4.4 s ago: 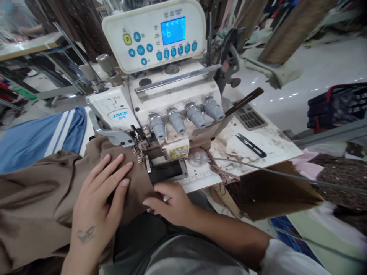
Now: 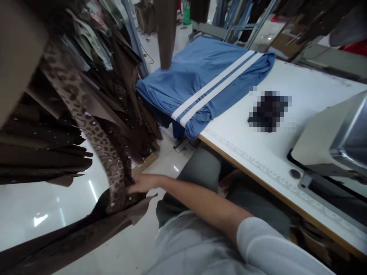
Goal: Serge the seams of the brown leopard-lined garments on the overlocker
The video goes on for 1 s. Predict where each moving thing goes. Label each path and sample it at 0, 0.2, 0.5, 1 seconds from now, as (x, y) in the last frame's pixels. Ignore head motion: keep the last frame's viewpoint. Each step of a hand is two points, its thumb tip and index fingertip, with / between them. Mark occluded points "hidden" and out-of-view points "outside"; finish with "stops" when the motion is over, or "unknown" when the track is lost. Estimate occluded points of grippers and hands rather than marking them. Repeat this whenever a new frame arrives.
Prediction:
brown leopard-lined garment: (103, 149) (117, 146) (158, 114) (160, 106)
right hand: (124, 194)/(132, 188) (174, 217)/(168, 207) (188, 167)/(186, 164) (189, 152)/(188, 151)

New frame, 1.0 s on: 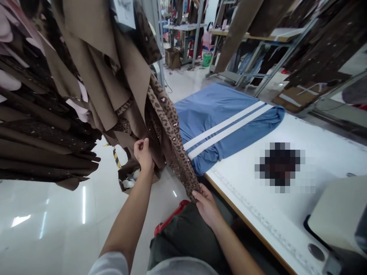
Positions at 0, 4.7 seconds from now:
brown leopard-lined garment: (172, 137) (354, 221)
left hand: (145, 138)/(145, 140) (294, 140)/(278, 135)
right hand: (192, 190)/(192, 187) outside

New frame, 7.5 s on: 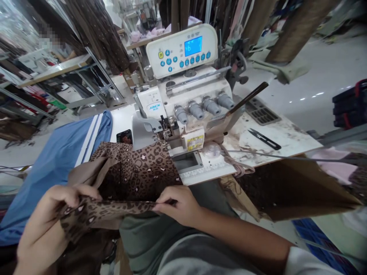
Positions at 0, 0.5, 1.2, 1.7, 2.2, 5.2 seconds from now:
brown leopard-lined garment: (123, 183) (130, 178) (118, 173) (143, 161) (139, 153) (127, 156)
left hand: (78, 203)/(76, 206) (150, 149)/(151, 149) (164, 169)/(167, 149) (155, 146)/(149, 144) (151, 164)/(157, 145) (150, 165)/(148, 143)
right hand: (153, 209)/(157, 207) (171, 199)/(178, 203) (178, 209)/(181, 211) (176, 182)/(178, 190) (173, 169)/(176, 178) (172, 209)/(182, 219)

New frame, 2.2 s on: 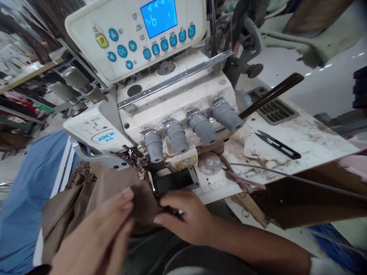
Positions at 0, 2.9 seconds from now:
brown leopard-lined garment: (100, 199) (85, 204)
left hand: (124, 207)/(126, 184) (123, 208)/(116, 178)
right hand: (154, 213)/(161, 219) outside

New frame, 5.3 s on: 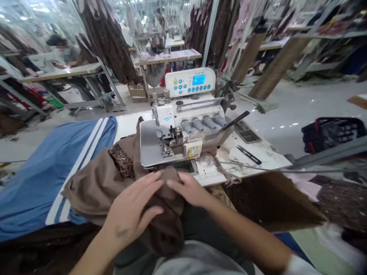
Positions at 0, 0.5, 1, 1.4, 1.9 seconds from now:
brown leopard-lined garment: (123, 180) (166, 244) (147, 213) (162, 186) (159, 181)
left hand: (161, 216)/(162, 194) (112, 253)/(118, 239) (119, 167)/(125, 164) (155, 163)/(156, 152) (161, 156)/(156, 154)

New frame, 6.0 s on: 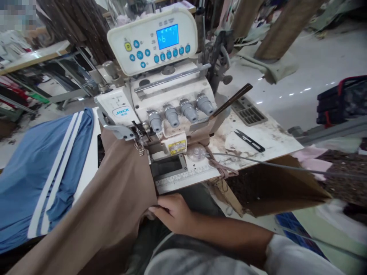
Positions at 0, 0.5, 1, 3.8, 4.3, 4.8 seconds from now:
brown leopard-lined garment: (115, 202) (101, 172) (80, 168) (101, 176) (102, 174) (111, 165)
right hand: (149, 209)/(166, 216) (141, 163)/(149, 177) (145, 197)/(157, 211) (137, 189)/(156, 197) (140, 194)/(158, 203) (143, 203)/(160, 211)

